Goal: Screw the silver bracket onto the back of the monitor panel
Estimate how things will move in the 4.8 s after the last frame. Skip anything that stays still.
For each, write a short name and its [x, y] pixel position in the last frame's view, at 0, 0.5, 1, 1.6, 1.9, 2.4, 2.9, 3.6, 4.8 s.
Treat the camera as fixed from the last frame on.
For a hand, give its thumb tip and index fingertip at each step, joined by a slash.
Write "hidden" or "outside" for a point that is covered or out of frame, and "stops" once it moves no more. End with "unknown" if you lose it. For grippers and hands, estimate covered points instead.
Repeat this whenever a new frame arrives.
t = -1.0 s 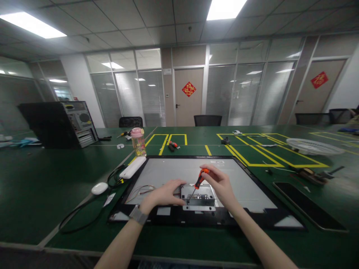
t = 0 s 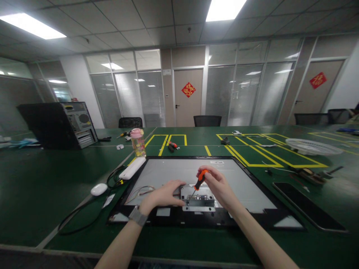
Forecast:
right hand: [206, 173]/[200, 169] [203, 173]/[199, 167] [203, 173]/[199, 168] [205, 171]/[199, 161] [202, 174]/[199, 166] [205, 171]/[199, 164] [204, 173]/[199, 164] [203, 173]/[199, 164] [202, 174]/[197, 167]

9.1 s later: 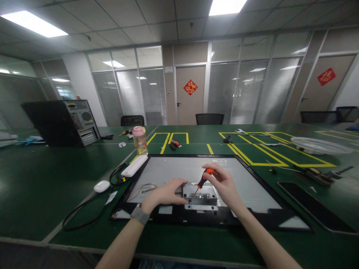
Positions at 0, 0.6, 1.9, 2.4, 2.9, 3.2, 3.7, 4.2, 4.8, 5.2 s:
orange and black screwdriver: [201, 184] [198, 182] [199, 183] [199, 184] [199, 184] [198, 184] [198, 183] [198, 183] [213, 180] [212, 181]
right hand: [205, 173]/[202, 167] [205, 174]/[199, 161] [208, 171]/[201, 166] [208, 172]/[201, 169] [208, 172]/[201, 168] [210, 170]/[202, 163] [208, 171]/[201, 162] [206, 171]/[201, 161] [211, 169]/[211, 159] [211, 169]/[209, 161]

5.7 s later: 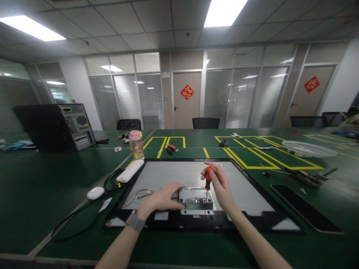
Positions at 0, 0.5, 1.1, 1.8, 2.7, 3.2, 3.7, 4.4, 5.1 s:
right hand: [210, 170]/[205, 166] [212, 170]/[206, 168] [212, 171]/[207, 171] [211, 172]/[206, 168] [210, 173]/[205, 168] [210, 174]/[204, 170] [206, 173]/[207, 172] [209, 171]/[206, 165] [211, 173]/[209, 175]

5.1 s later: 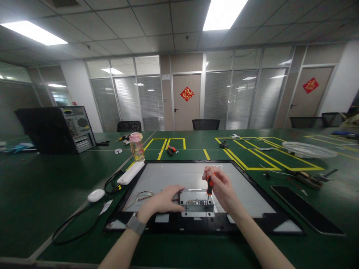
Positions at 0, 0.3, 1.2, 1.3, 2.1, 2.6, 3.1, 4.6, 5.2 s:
right hand: [212, 174]/[209, 176] [213, 171]/[207, 167] [213, 171]/[209, 171] [211, 172]/[209, 175] [209, 173]/[204, 165] [207, 177]/[204, 169] [212, 173]/[208, 164] [207, 181]/[207, 166] [207, 180]/[208, 165]

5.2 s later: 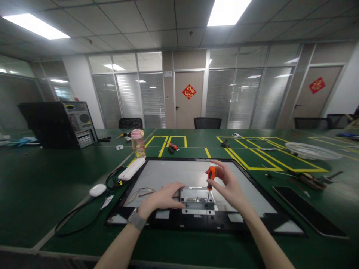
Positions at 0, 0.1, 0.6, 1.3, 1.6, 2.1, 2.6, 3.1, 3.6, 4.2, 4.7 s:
orange and black screwdriver: [210, 186] [211, 185] [210, 185] [210, 185] [210, 185] [211, 185] [210, 185] [211, 186] [212, 185] [212, 183] [200, 187]
right hand: [209, 178]/[210, 163] [210, 178]/[209, 165] [208, 179]/[210, 162] [207, 180]/[207, 163] [208, 180]/[207, 165] [208, 180]/[206, 165] [209, 180]/[208, 166] [209, 179]/[207, 165] [210, 177]/[208, 162] [212, 175]/[212, 161] [202, 181]/[203, 169]

